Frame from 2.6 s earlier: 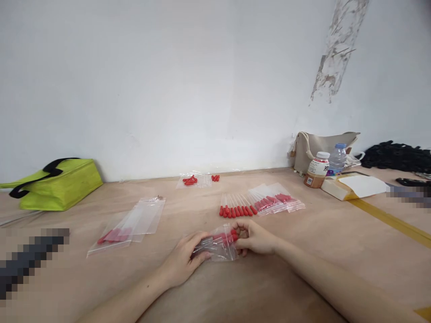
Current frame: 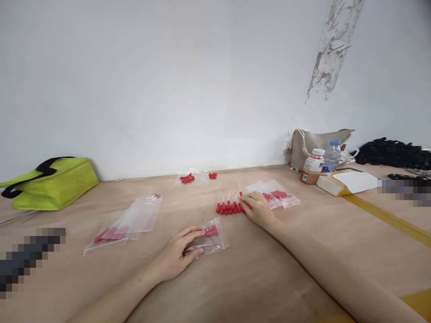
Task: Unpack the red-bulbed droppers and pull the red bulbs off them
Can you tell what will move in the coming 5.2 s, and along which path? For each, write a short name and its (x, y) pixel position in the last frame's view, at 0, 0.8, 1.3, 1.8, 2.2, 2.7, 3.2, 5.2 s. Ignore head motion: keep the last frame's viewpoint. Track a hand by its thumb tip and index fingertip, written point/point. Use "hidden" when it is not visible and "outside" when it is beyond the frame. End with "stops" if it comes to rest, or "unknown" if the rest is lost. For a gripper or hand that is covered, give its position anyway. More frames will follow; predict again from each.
clear zip bag: (207, 239) (206, 239) (207, 244) (207, 242) (208, 241) (208, 242) (207, 242) (135, 222)
bunch of red-bulbed droppers: (207, 232) (207, 232) (213, 239) (234, 215) (242, 184) (224, 202) (222, 204) hidden
left hand: (200, 248)/(207, 234) (200, 249)/(204, 229) (202, 258)/(208, 230) (199, 255)/(206, 231) stops
right hand: (243, 201)/(238, 202) (235, 215)/(232, 216) (219, 245)/(221, 237) (237, 212)/(237, 209) (246, 190)/(243, 185) (225, 206)/(220, 207) (222, 209)/(220, 203) (227, 242)/(224, 240)

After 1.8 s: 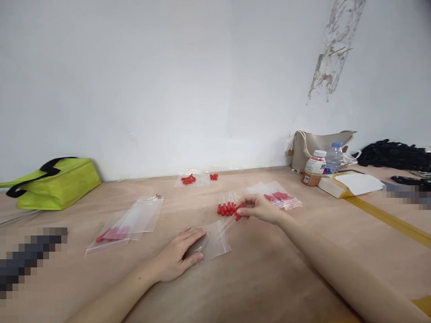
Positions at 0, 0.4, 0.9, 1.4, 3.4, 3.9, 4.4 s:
clear zip bag: (209, 243) (209, 242) (210, 242) (209, 243) (138, 222) stops
clear zip bag: (114, 232) (114, 232) (114, 232) (114, 232) hidden (186, 224) (199, 241)
bunch of red-bulbed droppers: (235, 216) (244, 185) (225, 203) (223, 205) hidden hidden hidden
right hand: (238, 213)/(238, 210) (247, 191)/(244, 186) (226, 207)/(221, 208) (224, 210)/(221, 204) (229, 243)/(225, 242) (229, 243)/(224, 239) (229, 233)/(222, 235)

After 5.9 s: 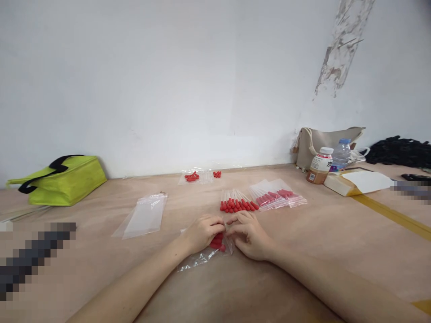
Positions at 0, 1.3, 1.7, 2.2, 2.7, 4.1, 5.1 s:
clear zip bag: (205, 250) (214, 240) (213, 239) (212, 241) (213, 241) (213, 240) (209, 242)
bunch of red-bulbed droppers: hidden hidden hidden (219, 235) (228, 237) (230, 235) (216, 203)
left hand: (222, 229)/(226, 234) (210, 245)/(216, 225) (207, 242)/(212, 228) (206, 239)/(211, 228) (205, 241)/(209, 230) (205, 240)/(210, 231) (218, 197)/(220, 204)
right hand: (235, 236)/(226, 237) (230, 232)/(227, 233) (226, 254)/(222, 235) (228, 244)/(221, 237) (234, 234)/(235, 236) (235, 239)/(238, 231) (228, 211)/(217, 208)

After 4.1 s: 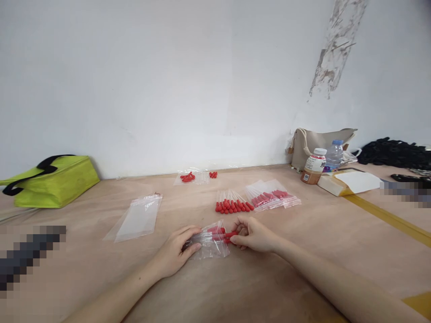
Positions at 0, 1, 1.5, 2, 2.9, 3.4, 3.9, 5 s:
bunch of red-bulbed droppers: (224, 238) (210, 205) stops
bunch of red-bulbed droppers: (211, 231) (211, 231) (211, 231) (211, 231) (211, 231) (212, 234) (212, 238) (238, 224)
left hand: (199, 243)/(205, 233) (212, 199)/(215, 205) (212, 195)/(212, 197) unknown
right hand: (230, 241)/(233, 232) (222, 213)/(211, 210) (240, 222)/(233, 221) (238, 231)/(234, 233) (237, 234)/(232, 236) (222, 238)/(220, 233) (222, 249)/(221, 233) (246, 231)/(242, 220)

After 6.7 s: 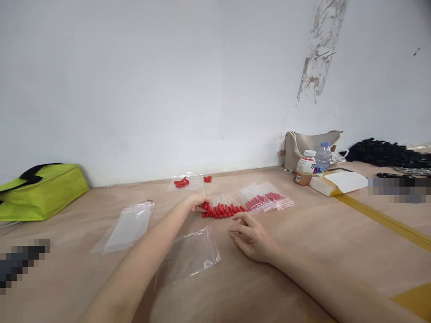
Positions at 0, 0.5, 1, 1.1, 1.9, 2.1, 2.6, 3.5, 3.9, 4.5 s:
clear zip bag: (189, 256) (189, 256) (189, 256) (189, 256) (189, 256) (189, 256) (196, 257) (118, 237) (119, 233) (107, 241)
clear zip bag of red-bulbed droppers: (255, 199) (255, 199) (255, 199) (255, 199) (255, 199) (255, 199) (255, 199) (254, 199) (256, 198) (206, 269)
bunch of red-bulbed droppers: hidden (199, 203) (198, 211) stops
right hand: (236, 235)/(229, 232) (237, 236)/(230, 234) (236, 237)/(229, 236) (236, 237)/(229, 236) (236, 238)/(230, 238) (234, 241)/(228, 243) (232, 249)/(226, 251) (259, 197)/(269, 200) (262, 190)/(268, 196) (213, 239)/(218, 235)

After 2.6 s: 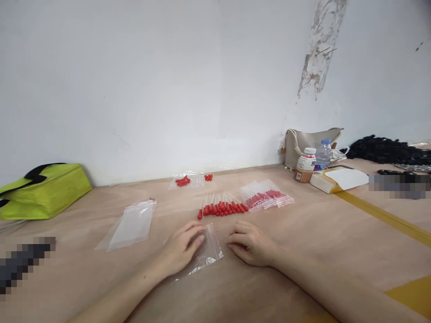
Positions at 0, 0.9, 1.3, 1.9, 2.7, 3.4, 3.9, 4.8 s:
clear zip bag: (198, 252) (122, 233) (123, 230) (112, 237) stops
clear zip bag of red-bulbed droppers: (256, 196) (255, 196) (257, 195) (208, 263) (195, 260) (194, 261) stops
left hand: (202, 238)/(207, 231) (117, 225)/(106, 225) (114, 223)/(105, 226) (172, 250)/(178, 237) (208, 235)/(219, 230) (213, 237)/(214, 241) (210, 234)/(213, 242) (213, 241)/(210, 246)
right hand: (233, 244)/(228, 247) (259, 194)/(270, 197) (262, 187)/(269, 193) (214, 235)/(219, 231) (214, 242)/(223, 226) (212, 246)/(225, 230) (215, 240)/(217, 237) (216, 241)/(220, 249)

